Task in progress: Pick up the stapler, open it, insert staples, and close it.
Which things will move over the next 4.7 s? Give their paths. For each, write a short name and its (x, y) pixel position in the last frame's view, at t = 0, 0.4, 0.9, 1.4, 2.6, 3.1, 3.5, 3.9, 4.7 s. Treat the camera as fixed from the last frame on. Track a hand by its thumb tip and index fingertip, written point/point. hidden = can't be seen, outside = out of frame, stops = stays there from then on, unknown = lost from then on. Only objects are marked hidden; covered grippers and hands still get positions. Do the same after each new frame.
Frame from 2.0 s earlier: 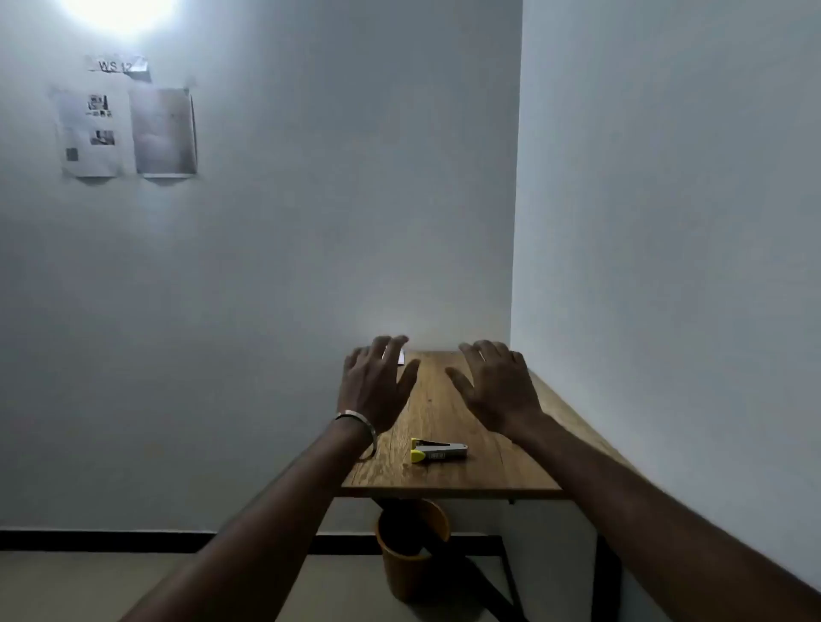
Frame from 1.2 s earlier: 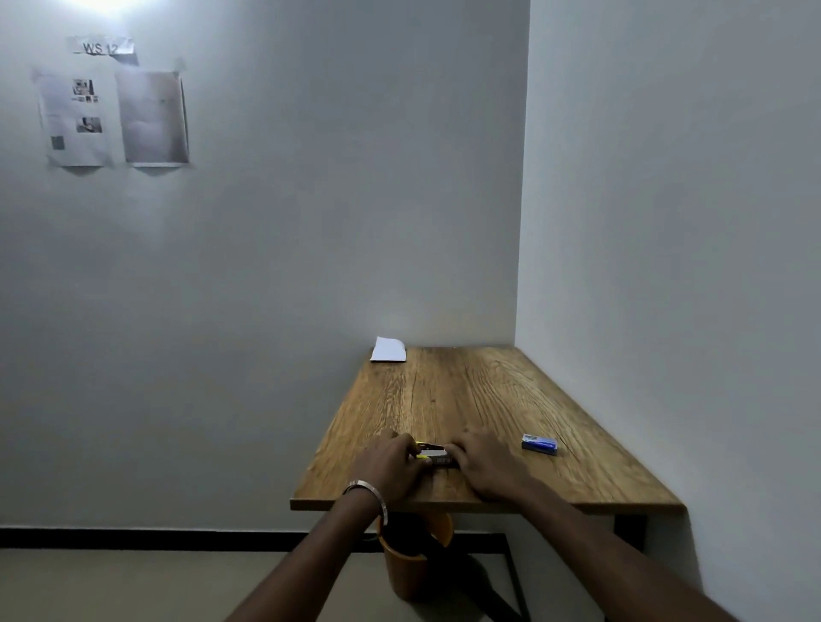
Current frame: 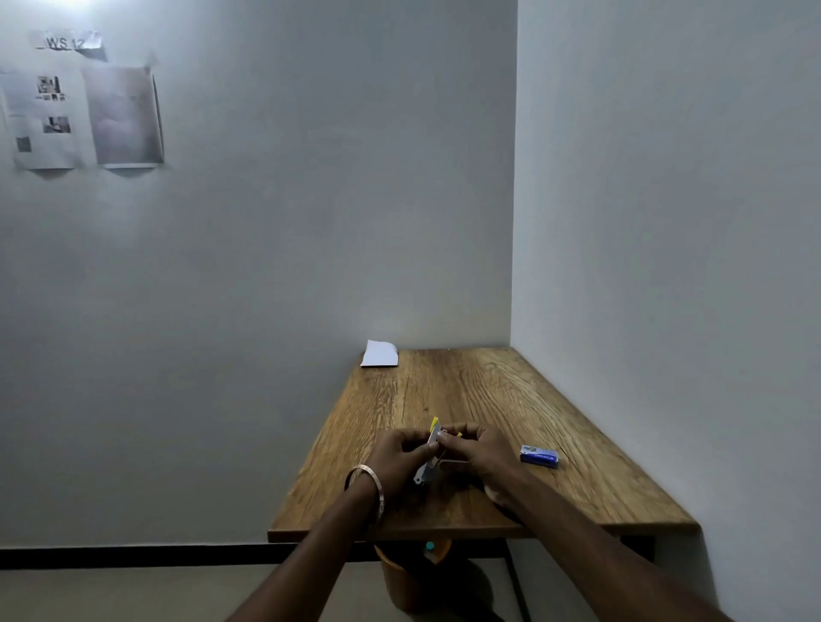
yellow and silver stapler: (430, 453) (429, 448) (422, 453) (414, 457) (452, 455) (446, 455) (439, 454) (429, 454) (430, 454)
left hand: (436, 442)/(442, 439) (430, 438)/(438, 436) (413, 430)/(414, 427) (386, 450)/(381, 438) (441, 454)/(457, 448) (440, 445)/(437, 441) (428, 442)/(436, 438) (413, 451)/(420, 439) (417, 457)/(417, 440)
right hand: (437, 437)/(438, 436) (438, 436)/(435, 437) (446, 433)/(447, 433) (453, 445)/(452, 437) (461, 453)/(454, 452) (463, 450)/(455, 447) (462, 450)/(456, 445) (463, 451)/(459, 443) (454, 454)/(446, 450)

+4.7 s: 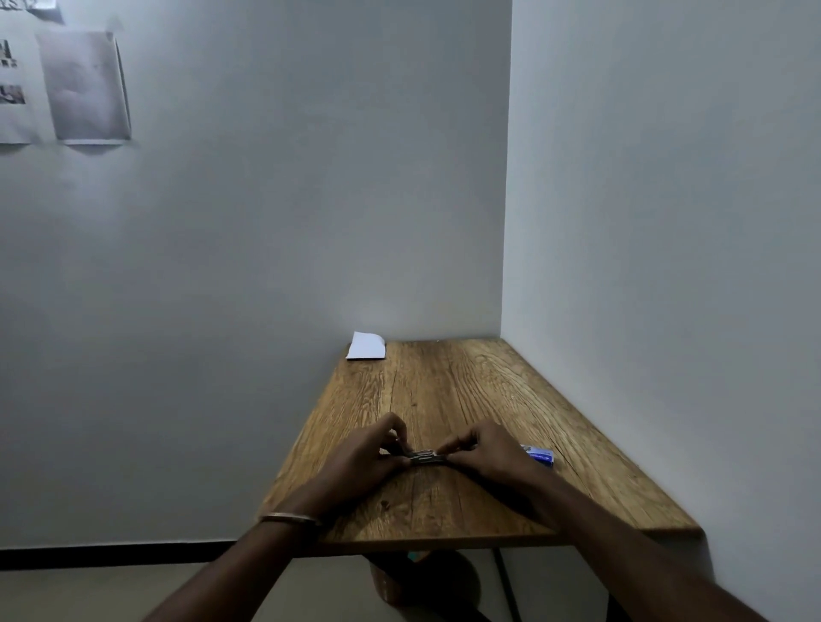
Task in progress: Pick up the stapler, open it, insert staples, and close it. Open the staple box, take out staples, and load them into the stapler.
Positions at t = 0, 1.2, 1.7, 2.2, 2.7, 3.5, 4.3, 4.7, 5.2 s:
yellow and silver stapler: (418, 457) (442, 437) (449, 433) (447, 431) (442, 425) (421, 431) (421, 453) stops
small strip of staples: hidden hidden hidden hidden hidden (485, 449) (526, 440) (545, 436) (545, 436)
left hand: (404, 459)/(404, 440) (429, 449)/(437, 442) (441, 440)/(446, 447) (429, 448)/(438, 444) (429, 443)/(433, 440) (415, 441)/(412, 427) (415, 455)/(415, 443) (413, 459)/(415, 444) (422, 456)/(414, 424)
right hand: (444, 455)/(435, 451) (465, 441)/(445, 434) unknown

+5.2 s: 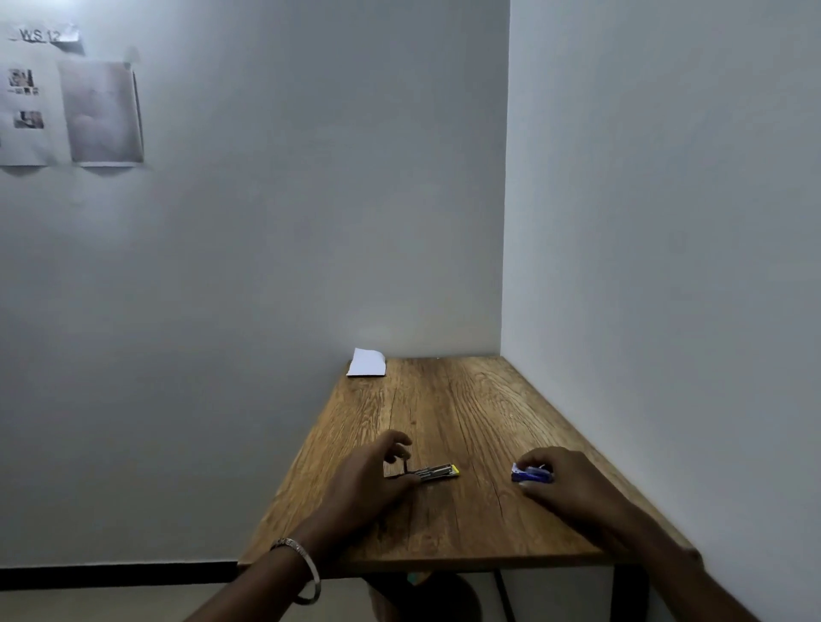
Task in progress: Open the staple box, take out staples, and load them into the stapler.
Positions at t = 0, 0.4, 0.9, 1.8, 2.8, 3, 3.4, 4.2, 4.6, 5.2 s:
yellow and silver stapler: (418, 476) (401, 479) (401, 479) (401, 479) (401, 479) (401, 479) (401, 479) (408, 478) (401, 481) (397, 483)
blue staple box: (531, 475) (476, 496) (449, 499) (454, 501) (454, 501) (456, 501) (457, 501) (464, 505) stops
small strip of staples: hidden hidden hidden hidden hidden hidden (478, 493) (466, 456) (423, 457) (419, 474)
left hand: (420, 476)/(413, 443) (431, 482)/(433, 477) (434, 496)/(436, 471) (441, 503)/(440, 480) (441, 503)/(439, 480) (441, 503)/(439, 479) (441, 503)/(439, 477) (421, 490)/(415, 468) (398, 484)/(394, 466) (395, 483)/(393, 470)
right hand: (518, 483)/(514, 466) (472, 502)/(461, 480) (448, 505)/(436, 472) (477, 495)/(472, 490) (485, 493)/(477, 487) (484, 499)/(478, 493) (479, 485)/(479, 482) (466, 456)/(466, 449) (427, 456)/(423, 448) (424, 471)/(421, 466)

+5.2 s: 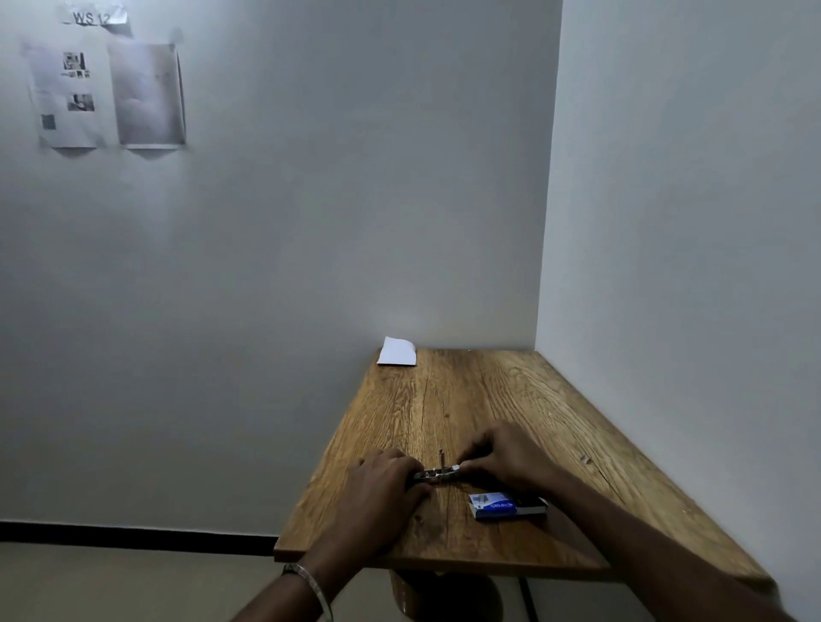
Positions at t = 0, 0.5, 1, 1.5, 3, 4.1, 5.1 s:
yellow and silver stapler: (432, 476) (433, 474) (435, 474) (436, 473) (438, 474) (435, 474) (470, 456)
left hand: (432, 477)/(429, 462) (433, 475)/(431, 462) (425, 468)/(429, 461) (424, 467)/(429, 459) (424, 466)/(431, 456) (416, 453)/(408, 420) (465, 450)/(465, 444)
right hand: (461, 466)/(458, 461) (457, 470)/(450, 461) (477, 463)/(470, 464) (451, 449)/(441, 432) (467, 425)/(461, 410) (484, 469)/(476, 460) (497, 449)/(485, 440)

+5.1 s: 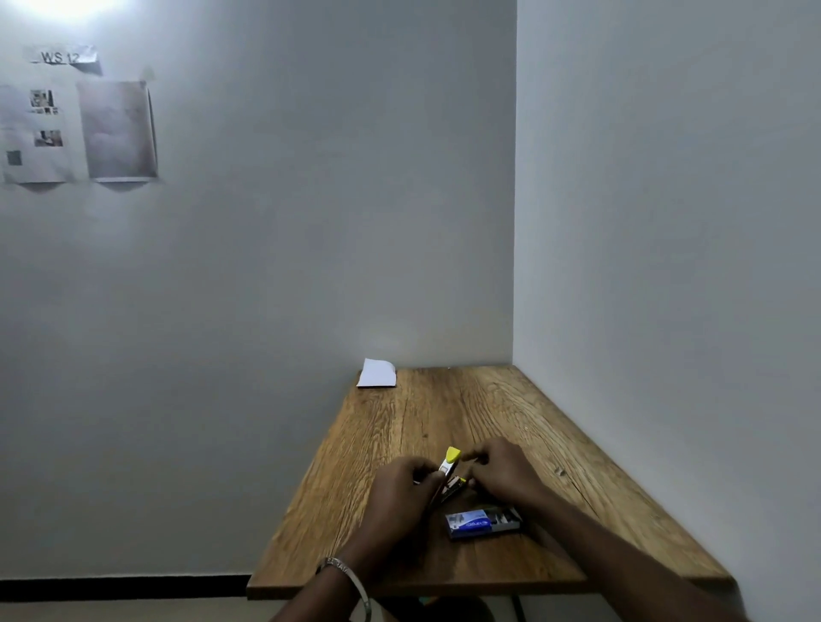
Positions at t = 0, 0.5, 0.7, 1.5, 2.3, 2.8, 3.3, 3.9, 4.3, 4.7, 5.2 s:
yellow and silver stapler: (448, 476) (442, 476) (440, 474) (436, 466) (463, 462) (477, 460) (482, 463) (484, 466) (486, 466) (482, 457) (478, 467)
left hand: (441, 470)/(442, 464) (436, 474)/(441, 472) (437, 474)/(437, 471) (436, 468)/(404, 447) (419, 457)/(417, 447) (425, 490)/(407, 454) (421, 491)/(402, 476) stops
right hand: (473, 467)/(462, 458) (434, 453)/(430, 466) (433, 449)/(426, 463) (418, 439)/(419, 466) (446, 414)/(439, 462) (457, 415)/(452, 454) (457, 421)/(456, 458) (457, 424)/(457, 461) (460, 424)/(458, 460) (463, 422)/(462, 452) (469, 481)/(467, 455)

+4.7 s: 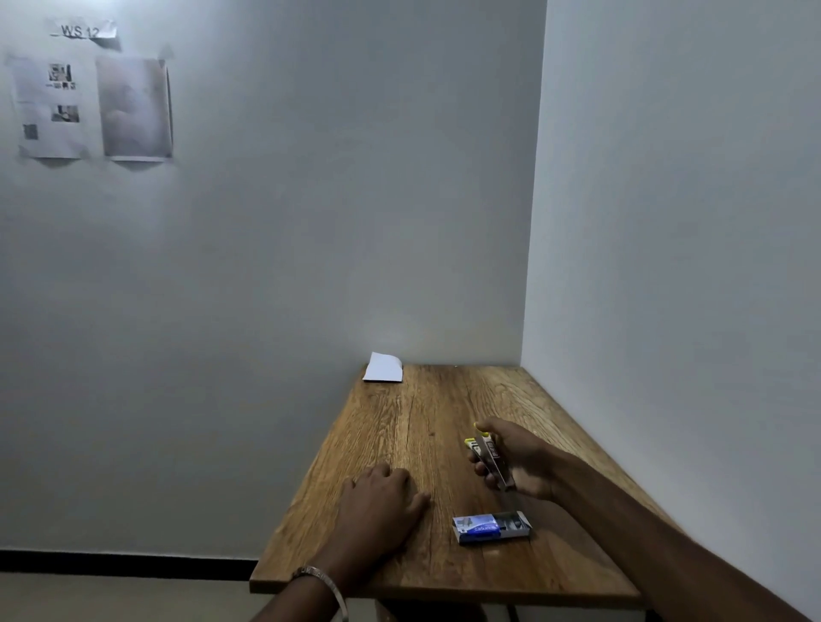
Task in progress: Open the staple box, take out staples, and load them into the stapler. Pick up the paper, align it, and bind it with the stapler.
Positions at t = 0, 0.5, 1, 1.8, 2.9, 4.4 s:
yellow and silver stapler: (491, 460) (486, 470) (488, 478) (490, 468) stops
white paper sheets: (384, 368) (384, 368) (384, 368) (384, 368) (383, 362) (386, 411)
left hand: (428, 492)/(407, 476) (429, 492)/(408, 475) (428, 491)/(408, 477) (416, 461)/(402, 435) (385, 381)/(374, 368) (390, 438)/(377, 446)
right hand: (473, 424)/(471, 454) (477, 484)/(475, 457) (483, 489)/(481, 464) (440, 445)/(445, 412) (388, 384)/(393, 377) (403, 438)/(412, 446)

